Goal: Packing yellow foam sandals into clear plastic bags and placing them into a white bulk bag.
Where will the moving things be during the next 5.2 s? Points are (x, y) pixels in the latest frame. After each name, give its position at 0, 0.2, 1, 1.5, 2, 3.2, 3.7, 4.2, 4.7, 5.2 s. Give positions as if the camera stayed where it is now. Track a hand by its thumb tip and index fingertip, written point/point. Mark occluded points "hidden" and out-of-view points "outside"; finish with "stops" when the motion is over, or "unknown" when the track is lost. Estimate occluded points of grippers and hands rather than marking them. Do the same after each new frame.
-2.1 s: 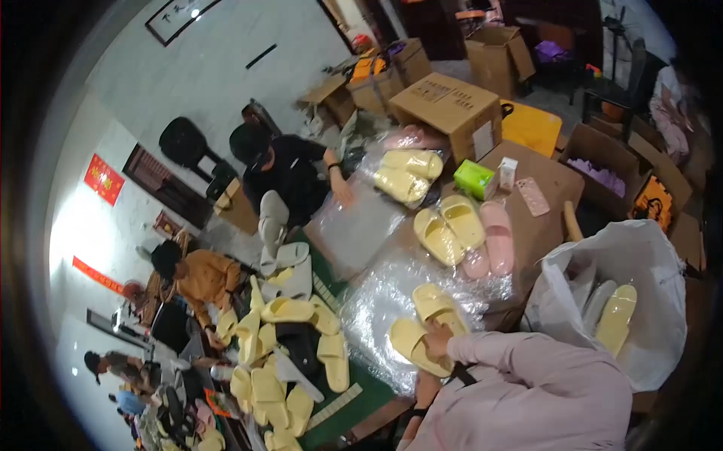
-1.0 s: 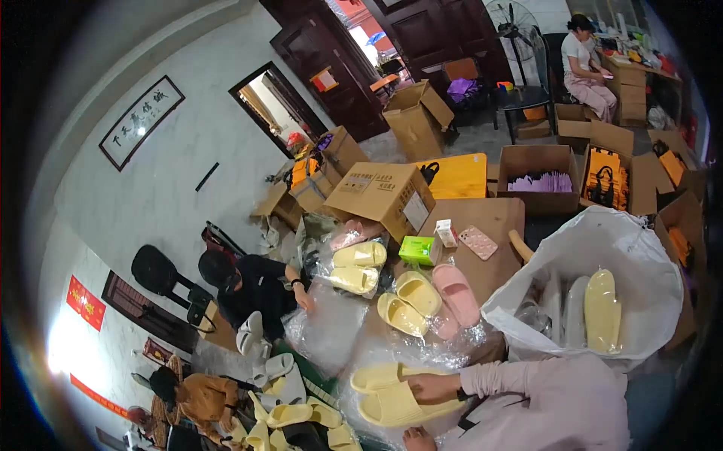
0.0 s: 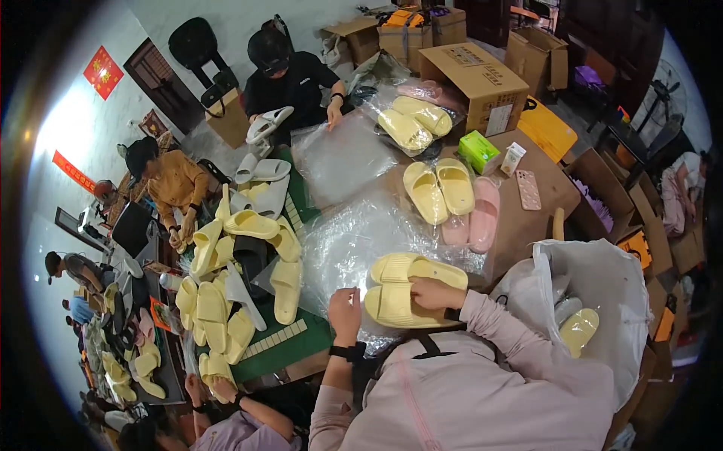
pair of yellow foam sandals: (411, 290) (395, 290) (353, 291) (344, 298) (416, 177) (432, 189) stops
clear plastic bag: (356, 259) (369, 268) (349, 290) (337, 297) (412, 180) (433, 194) stops
pair of yellow foam sandals: (211, 316) (211, 316) (211, 316) (211, 316) (211, 316) (187, 309) (225, 263) (350, 270) (368, 285) (373, 284)
left hand: (355, 292)/(353, 293) (369, 290)/(366, 287) (350, 309)/(352, 308) (334, 317)/(331, 311) (302, 329)/(301, 327) (203, 309)/(200, 309) (245, 284)/(243, 281) (358, 301)/(358, 293) (357, 316)/(341, 311) (368, 325)/(355, 317)
right hand: (414, 296)/(410, 294) (398, 310)/(399, 307) (371, 305)/(361, 295) (360, 305)/(356, 304) (407, 184)/(410, 182) (395, 299)/(392, 294) (361, 314)/(355, 282) (371, 327)/(359, 293) (396, 281)/(398, 258) (397, 279)/(403, 263)

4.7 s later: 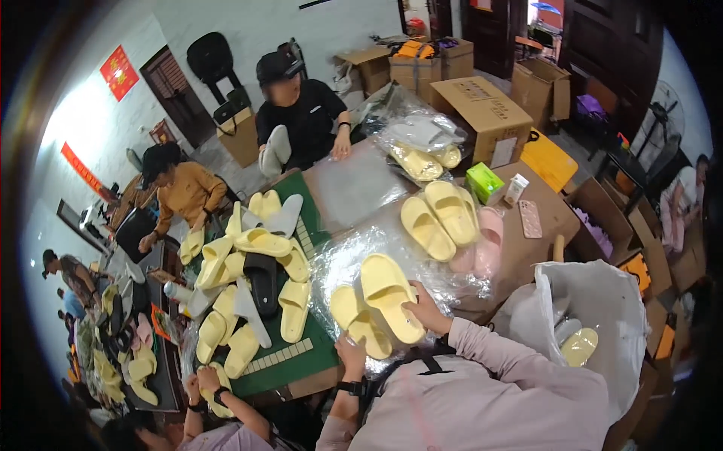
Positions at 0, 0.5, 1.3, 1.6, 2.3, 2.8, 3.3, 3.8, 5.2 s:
pair of yellow foam sandals: (376, 308) (380, 307) (375, 303) (405, 311) (399, 315) (383, 308) (379, 308) (396, 343) (389, 298)
clear plastic bag: (367, 276) (367, 276) (367, 276) (367, 276) (367, 276) (367, 276) (367, 276) (367, 283) (367, 293)
left hand: (363, 338)/(347, 332) (372, 348)/(360, 339) (387, 364)/(388, 345) (381, 346)/(372, 324) (382, 353)/(382, 344) (381, 351)/(376, 339) (373, 343)/(372, 338) (359, 333)/(355, 322) (376, 339)/(374, 326)
right hand: (403, 305)/(406, 283) (403, 304)/(409, 288) (381, 316)/(380, 304) (403, 321)/(402, 311) (406, 326)/(404, 313) (401, 310)/(394, 303) (396, 304)/(389, 302) (415, 334)/(410, 335) (398, 314)/(396, 305)

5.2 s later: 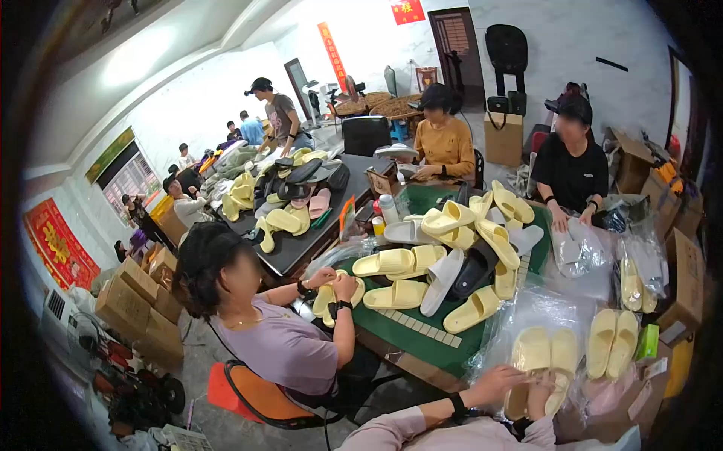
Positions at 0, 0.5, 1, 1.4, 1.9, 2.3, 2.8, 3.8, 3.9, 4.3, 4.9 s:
pair of yellow foam sandals: (542, 366) (531, 376) (528, 367) (526, 363) (518, 378) (534, 381) (547, 385) (529, 386) (529, 383) (524, 385) (523, 387)
clear plastic bag: (537, 350) (525, 347) (531, 345) (532, 343) (530, 344) (533, 346) (526, 348) (526, 335) (529, 336) (532, 339) (523, 341)
left hand: (513, 386)/(524, 377) (490, 354)/(498, 341) (500, 357)/(510, 343) (508, 372)/(519, 361) (489, 351)/(495, 341) (497, 325)/(498, 322) (504, 314)/(505, 310) (480, 313)/(484, 314) (475, 317)/(480, 320) (482, 339)/(480, 327) (468, 341)/(475, 327)
right hand: (532, 382)/(537, 375) (543, 377)/(537, 376) (514, 389)/(521, 383) (513, 384)/(518, 378) (514, 382)/(517, 381) (534, 381)/(534, 381) (559, 393)/(558, 387) (541, 394)/(539, 388) (537, 392)/(536, 387) stops

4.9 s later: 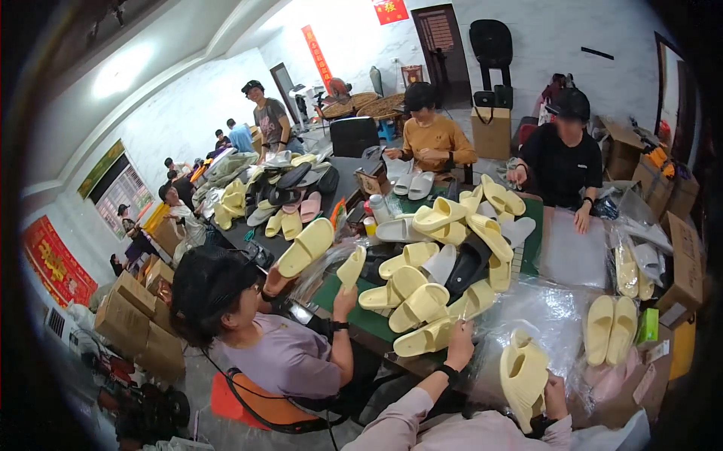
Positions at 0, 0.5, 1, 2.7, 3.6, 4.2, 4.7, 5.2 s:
pair of yellow foam sandals: (524, 378) (533, 383) (516, 381) (530, 349) (589, 316) (567, 335) (556, 318) (560, 319)
clear plastic bag: (522, 333) (527, 332) (529, 333) (530, 345) (589, 313) (565, 336) (554, 322) (560, 322)
bagged pair of pink sandals: (610, 378) (610, 378) (610, 378) hidden (624, 369) (607, 371) (590, 383) (601, 393)
left hand: (466, 335)/(472, 321) (480, 340)/(487, 319) (495, 337)/(492, 325) (522, 392)/(540, 382) (567, 277)/(574, 276) (571, 339)/(576, 338) (569, 364)/(577, 338) (582, 360)/(587, 354)
right hand: (539, 377)/(533, 375) (553, 380)/(541, 381) (532, 374)/(527, 373) (519, 354)/(526, 349) (613, 372)/(622, 388) (595, 358)/(595, 357) (572, 354)/(572, 350) (565, 370)/(595, 345)

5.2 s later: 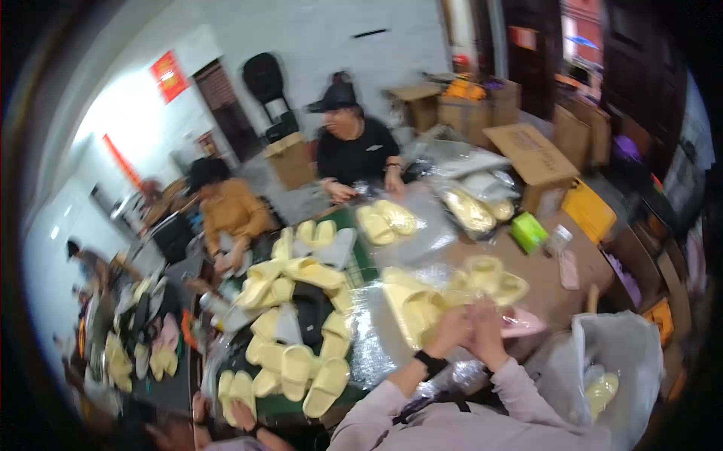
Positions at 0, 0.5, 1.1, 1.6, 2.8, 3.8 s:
pair of yellow foam sandals: (416, 307) (430, 288) (437, 272) (440, 273) (660, 203) (676, 354)
clear plastic bag: (418, 309) (437, 291) (447, 280) (449, 282) (662, 226) (672, 367)
bagged pair of yellow sandals: (461, 291) hidden hidden hidden (589, 241) (623, 398)
bagged pair of pink sandals: (520, 322) (514, 322) hidden hidden (603, 313) (597, 436)
left hand: (468, 321)/(471, 312) (485, 329)/(489, 310) (439, 372)/(433, 360) (421, 386)/(418, 373) (425, 371)/(423, 356) (561, 403)/(589, 382)
right hand: (459, 338)/(470, 303) (498, 297)/(495, 285) (483, 287)/(486, 272) (427, 253)/(432, 233) (675, 270)/(691, 261) unknown

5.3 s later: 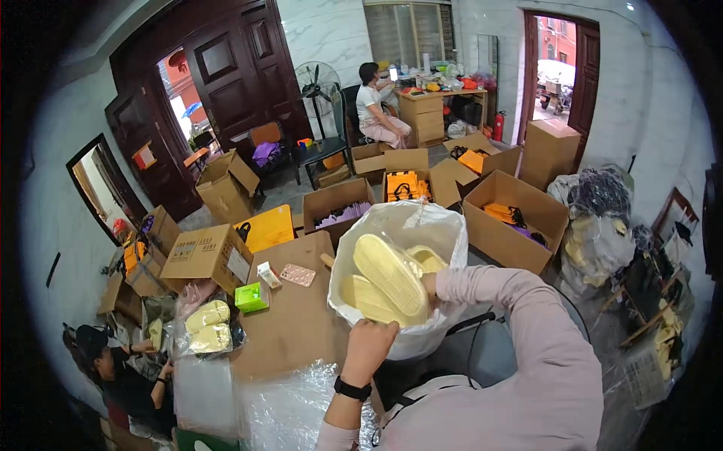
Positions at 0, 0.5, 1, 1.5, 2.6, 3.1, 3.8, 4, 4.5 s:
pair of yellow foam sandals: (386, 282) (386, 290) (379, 296) (386, 294) (413, 250) (413, 250) hidden hidden hidden
clear plastic bag: (389, 284) (388, 292) (383, 298) (390, 296) (414, 251) (414, 251) hidden hidden hidden
bagged pair of yellow sandals: (427, 262) (421, 270) (426, 288) (426, 288) hidden hidden hidden hidden hidden
left hand: (389, 333)/(388, 335) (396, 338)/(394, 338) (394, 339)/(390, 342) (400, 335)/(397, 337) (366, 426)/(348, 424) (346, 432)/(337, 434) outside outside outside
right hand: (416, 306)/(407, 301) (425, 335)/(417, 332) (383, 274)/(377, 256) (386, 290)/(383, 253) (333, 419)/(322, 413) (341, 409)/(323, 408) (382, 402)/(363, 411) (370, 408)/(357, 416) (368, 408)/(354, 414)

